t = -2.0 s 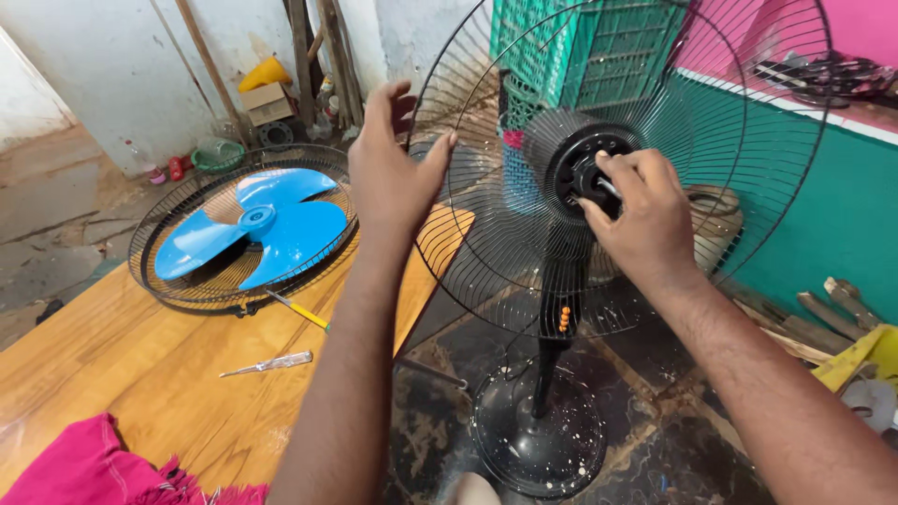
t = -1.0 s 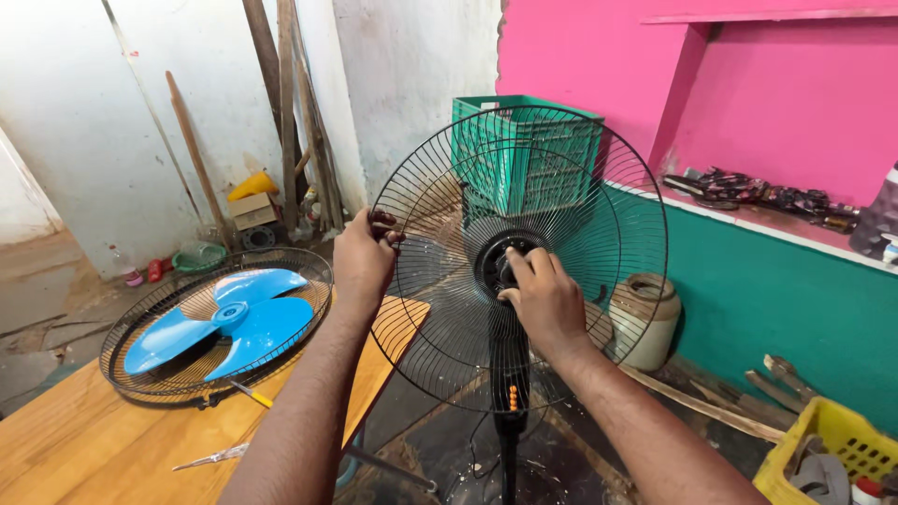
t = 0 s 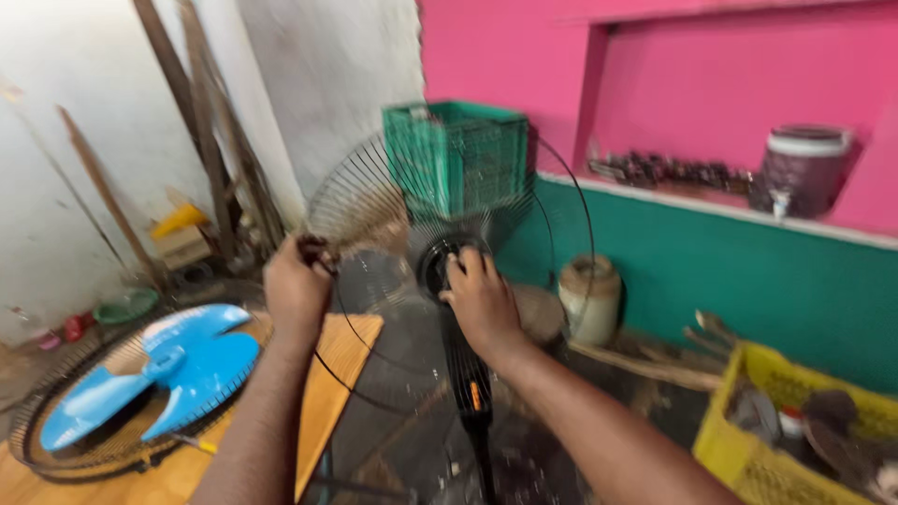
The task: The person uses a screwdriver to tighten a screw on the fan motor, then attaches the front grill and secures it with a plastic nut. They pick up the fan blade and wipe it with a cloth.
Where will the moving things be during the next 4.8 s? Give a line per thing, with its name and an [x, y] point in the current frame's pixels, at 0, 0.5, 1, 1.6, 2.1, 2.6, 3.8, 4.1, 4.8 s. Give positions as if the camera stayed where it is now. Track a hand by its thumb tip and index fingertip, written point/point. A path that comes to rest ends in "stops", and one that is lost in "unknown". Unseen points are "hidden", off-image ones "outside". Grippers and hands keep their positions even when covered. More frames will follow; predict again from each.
left hand: [318, 255]/[319, 241] [320, 265]/[321, 252] [321, 264]/[324, 253] [390, 262]/[365, 179] [346, 285]/[278, 251] [338, 319]/[313, 313] [332, 332]/[339, 329] stops
right hand: [444, 302]/[453, 262] [442, 306]/[454, 266] [444, 271]/[474, 289] [454, 267]/[478, 286] [438, 286]/[465, 265] [444, 292]/[456, 264] [434, 287]/[471, 271] [429, 281]/[474, 277] [449, 274]/[479, 272]

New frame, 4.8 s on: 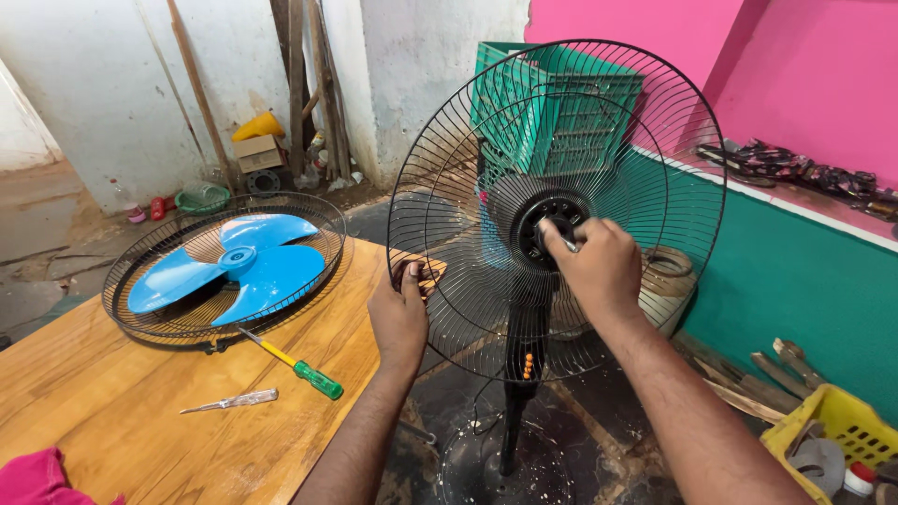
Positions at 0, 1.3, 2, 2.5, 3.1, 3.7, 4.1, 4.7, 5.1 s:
right hand: [543, 231]/[575, 237] [547, 280]/[560, 309] [561, 273]/[590, 225] [557, 277]/[586, 282] [571, 267]/[586, 253] [556, 278]/[567, 214] [563, 258]/[548, 222] [530, 246]/[571, 243] [532, 226]/[570, 226]

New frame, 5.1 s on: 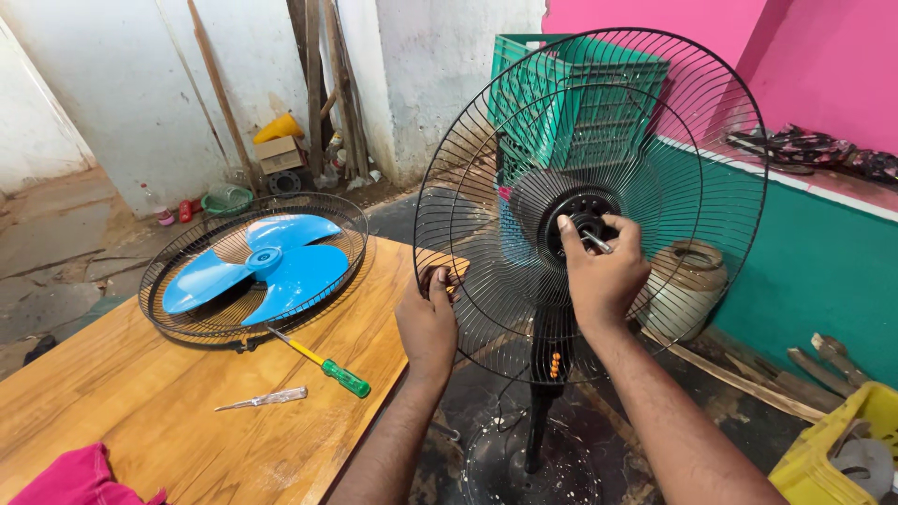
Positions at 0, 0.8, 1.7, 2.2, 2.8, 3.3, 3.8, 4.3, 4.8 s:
right hand: [562, 220]/[603, 219] [587, 260]/[559, 219] [560, 246]/[598, 228] [554, 229]/[590, 234] [551, 241]/[594, 225] [570, 246]/[589, 214] [567, 224]/[599, 215] [564, 224]/[595, 215] [579, 259]/[585, 211]

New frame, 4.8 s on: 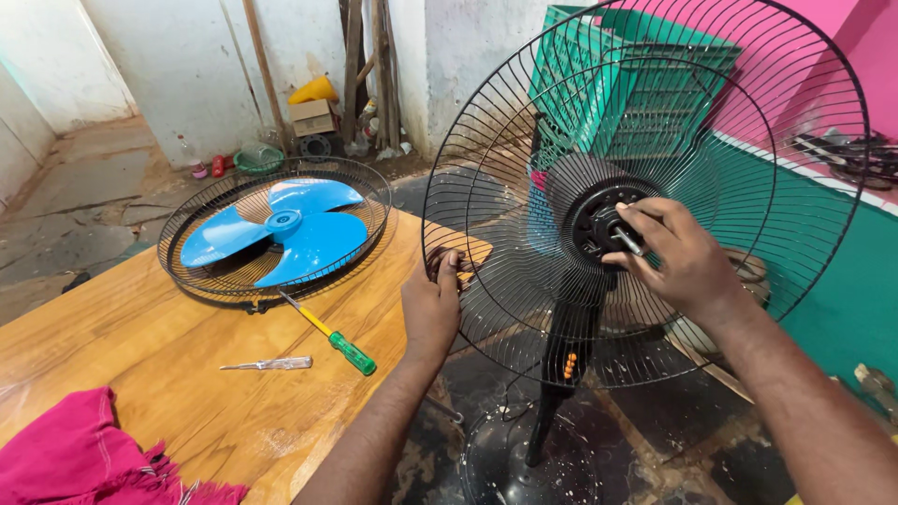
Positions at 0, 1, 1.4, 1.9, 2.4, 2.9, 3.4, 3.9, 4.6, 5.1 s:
black pedestal fan with rear wire grill: [619, 208] [617, 205] [618, 205] [621, 210] [602, 212] [594, 209] [602, 218] [604, 218] [588, 213] [623, 206]
black plastic lock nut: [616, 230] [609, 221] [606, 222] [618, 230] [608, 249] stops
left hand: [453, 255]/[455, 256] [453, 247]/[454, 247] [452, 246]/[456, 246] [453, 244]/[456, 246] [451, 242]/[452, 258] [454, 231]/[437, 259] [441, 257]/[446, 281] [445, 275]/[448, 292] [439, 267]/[446, 283] [422, 350]/[418, 323]
right hand: [608, 260]/[622, 208] [608, 249]/[651, 234] [605, 253]/[647, 232] [619, 259]/[658, 238] [649, 352]/[641, 328] [586, 424]/[596, 369] [601, 426]/[609, 377] [605, 429]/[615, 381] [572, 439]/[593, 383] [627, 414]/[625, 372]

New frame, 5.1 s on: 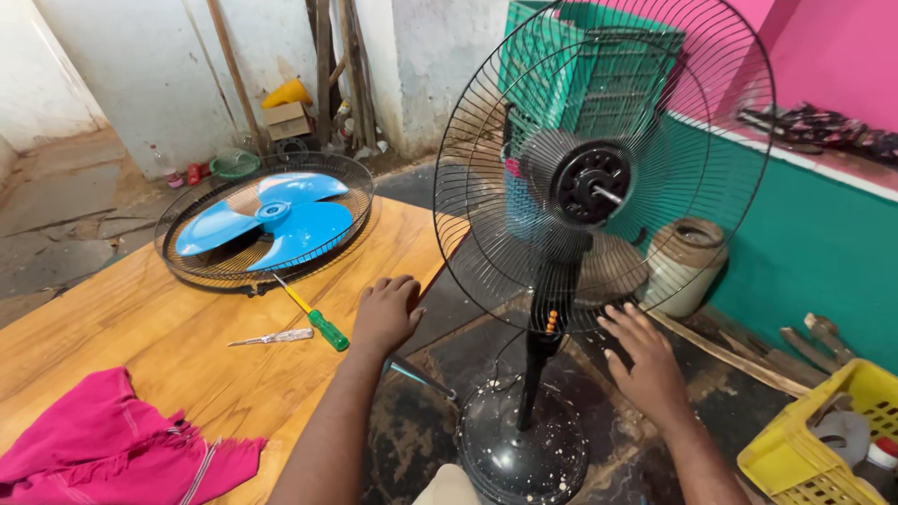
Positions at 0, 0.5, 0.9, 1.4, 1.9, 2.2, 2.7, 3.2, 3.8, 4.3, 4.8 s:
left hand: [422, 315]/[416, 291] [421, 311]/[417, 291] [423, 309]/[417, 293] [422, 308]/[415, 292] [424, 306]/[416, 292] [424, 305]/[416, 292] [424, 306]/[415, 292] [423, 305]/[415, 295] [405, 284]/[404, 287] [351, 269]/[360, 276] [300, 272]/[320, 261]
right hand: [607, 353]/[603, 316] [555, 371]/[579, 332] [624, 366]/[630, 342] [585, 325]/[574, 320] [585, 329]/[571, 332] [585, 322]/[573, 329] [581, 316]/[569, 326] [579, 329]/[572, 334] [499, 357]/[482, 355] [378, 339]/[375, 309] [458, 274]/[474, 267]

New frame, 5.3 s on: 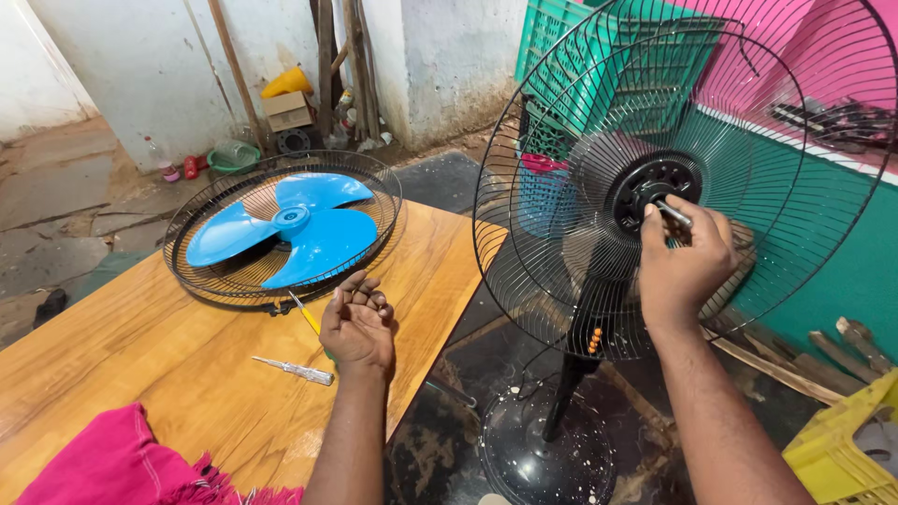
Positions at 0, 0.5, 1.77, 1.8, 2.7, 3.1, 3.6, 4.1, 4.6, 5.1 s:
blue three-wing fan blade: [290, 217] [290, 217] [290, 217] [290, 217] [290, 217] [290, 217] [290, 217] [259, 214] [124, 115] [142, 128]
pink cloth: [119, 466] [119, 466] [119, 466] [119, 466] [119, 466] [119, 466] [119, 466] [119, 466] [119, 466] [266, 326]
left hand: [334, 291]/[359, 275] [339, 290]/[363, 276] [343, 291]/[368, 278] [344, 291]/[368, 278] [405, 294]/[405, 282] [322, 253]/[299, 248] [304, 276]/[276, 290] [223, 222]/[231, 218] [152, 180]/[158, 194] [44, 202]/[49, 205]
right hand: [652, 212]/[669, 202] [655, 206]/[671, 204] [650, 214]/[669, 208] [649, 214]/[669, 208] [401, 386]/[404, 364] [408, 380]/[403, 363] [406, 384]/[399, 366] [410, 378]/[404, 362] [178, 455]/[168, 379] [287, 355]/[281, 336]

